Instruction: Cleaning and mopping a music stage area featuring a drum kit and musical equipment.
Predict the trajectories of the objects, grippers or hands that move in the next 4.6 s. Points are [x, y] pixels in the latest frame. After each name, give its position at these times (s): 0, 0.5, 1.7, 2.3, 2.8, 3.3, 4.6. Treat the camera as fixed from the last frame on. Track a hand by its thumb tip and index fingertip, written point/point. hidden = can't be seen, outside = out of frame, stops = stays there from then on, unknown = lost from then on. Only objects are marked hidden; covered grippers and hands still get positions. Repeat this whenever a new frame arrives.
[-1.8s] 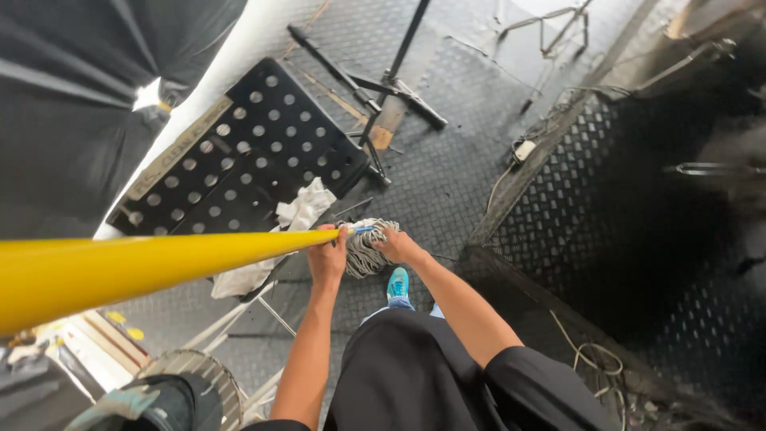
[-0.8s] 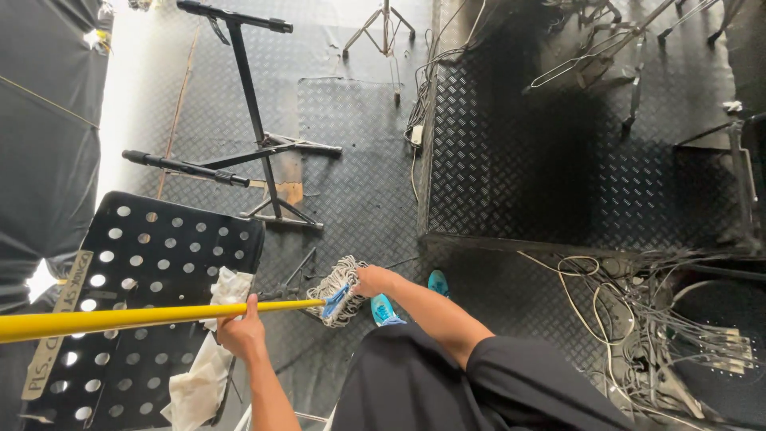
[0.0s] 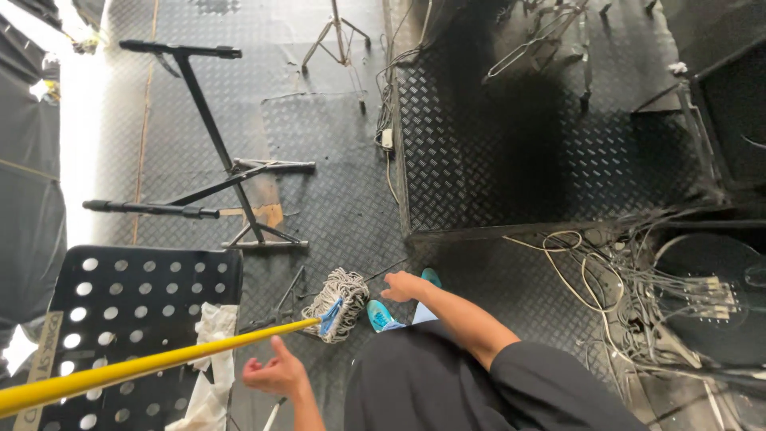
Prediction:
left hand: [271, 338]/[253, 360] [353, 312]/[352, 309] [437, 258]/[431, 257] [539, 126]/[535, 126] [687, 9]/[685, 11] outside outside
right hand: [385, 294]/[389, 281] [433, 292]/[437, 286] [577, 265]/[573, 262] [665, 164]/[659, 165] outside outside outside

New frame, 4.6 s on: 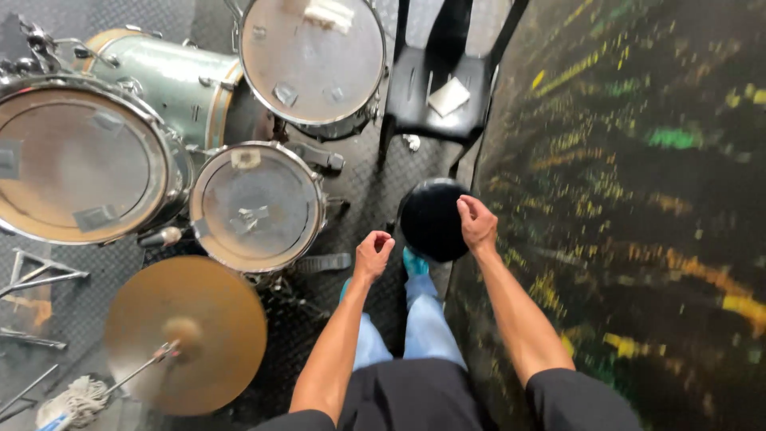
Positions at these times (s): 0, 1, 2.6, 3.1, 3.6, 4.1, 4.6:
round black drum stool: [437, 220] [414, 235] outside outside outside outside outside
left hand: [392, 242]/[389, 238] [383, 244]/[367, 243] outside unknown
right hand: [460, 203]/[460, 198] [429, 207]/[442, 194] outside outside outside outside outside

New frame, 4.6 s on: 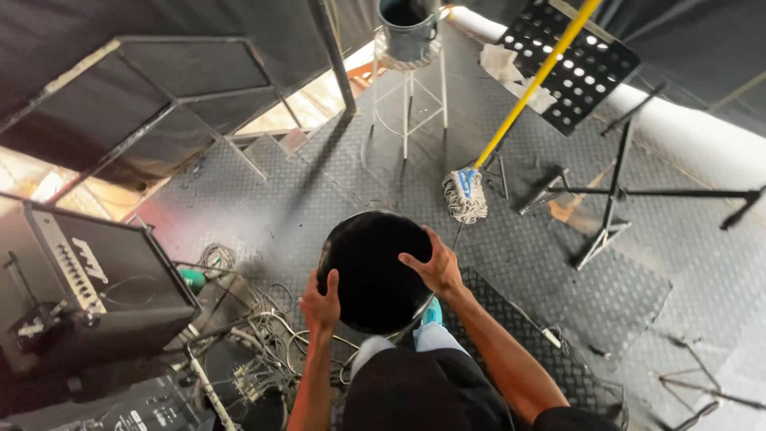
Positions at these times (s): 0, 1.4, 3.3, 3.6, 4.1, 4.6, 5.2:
round black drum stool: [377, 272] [333, 125] hidden hidden hidden hidden hidden
left hand: [335, 270]/[325, 269] [322, 127]/[306, 135] [391, 249]/[385, 253] [436, 253]/[433, 257] [376, 296]/[375, 305] [369, 411]/[376, 428] outside
right hand: [400, 256]/[425, 228] [340, 111]/[351, 100] [350, 199]/[337, 195] [348, 225]/[335, 226] [308, 279]/[300, 287] [322, 427]/outside outside

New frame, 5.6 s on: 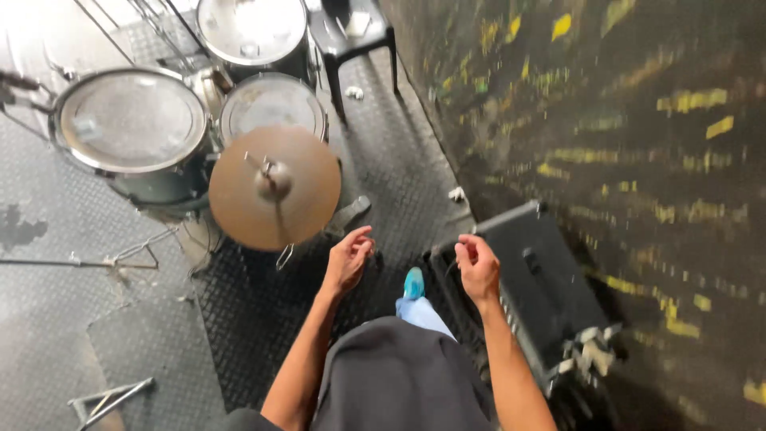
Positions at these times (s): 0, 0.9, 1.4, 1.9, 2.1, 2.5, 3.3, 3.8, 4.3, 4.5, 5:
black plastic chair: [349, 24] [349, 24] [349, 24] [349, 24] [341, 28] [343, 41] [364, 42] [364, 81] [373, 99] [378, 116] [384, 170]
left hand: [368, 244]/[370, 229] [351, 22]/[346, 10] outside outside outside outside [363, 64]/[356, 68] [380, 98]/[373, 103] [378, 143]/[374, 149] [381, 169]/[376, 174] [414, 195]/[412, 204]
right hand: [460, 246]/[459, 240] outside outside outside outside outside outside outside outside outside [394, 41]/[395, 39]

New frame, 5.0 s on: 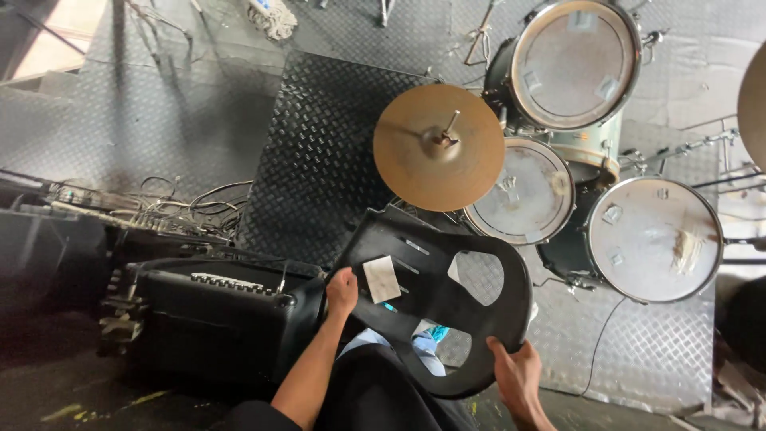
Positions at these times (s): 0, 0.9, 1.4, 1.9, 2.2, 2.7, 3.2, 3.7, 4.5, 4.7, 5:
black plastic chair: [421, 287] [380, 258] [355, 232] [311, 196] [283, 149] [230, 95] [193, 58] [159, 10] outside outside outside
left hand: [354, 277]/[350, 271] [346, 314]/[355, 316] [312, 291]/[320, 291] [261, 248]/[268, 251] [247, 199]/[245, 204] [209, 138]/[210, 146] [181, 89]/[183, 104] [141, 40]/[148, 52] outside outside outside
right hand: [492, 341]/[498, 347] [421, 326]/[426, 307] [383, 309]/[392, 286] [303, 239]/[317, 232] [265, 166]/[284, 159] [200, 33]/[218, 35] outside outside outside outside outside

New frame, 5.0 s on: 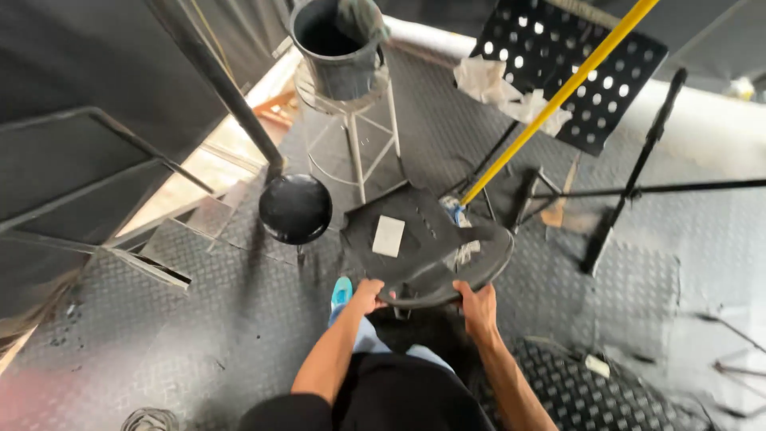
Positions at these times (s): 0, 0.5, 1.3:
black plastic chair: [416, 248] [409, 212] [413, 227]
left hand: [382, 289]/[385, 286] [380, 252]/[383, 254] [378, 190]/[381, 190]
right hand: [460, 286]/[462, 287] [432, 249]/[438, 243] [452, 270]/[454, 278]

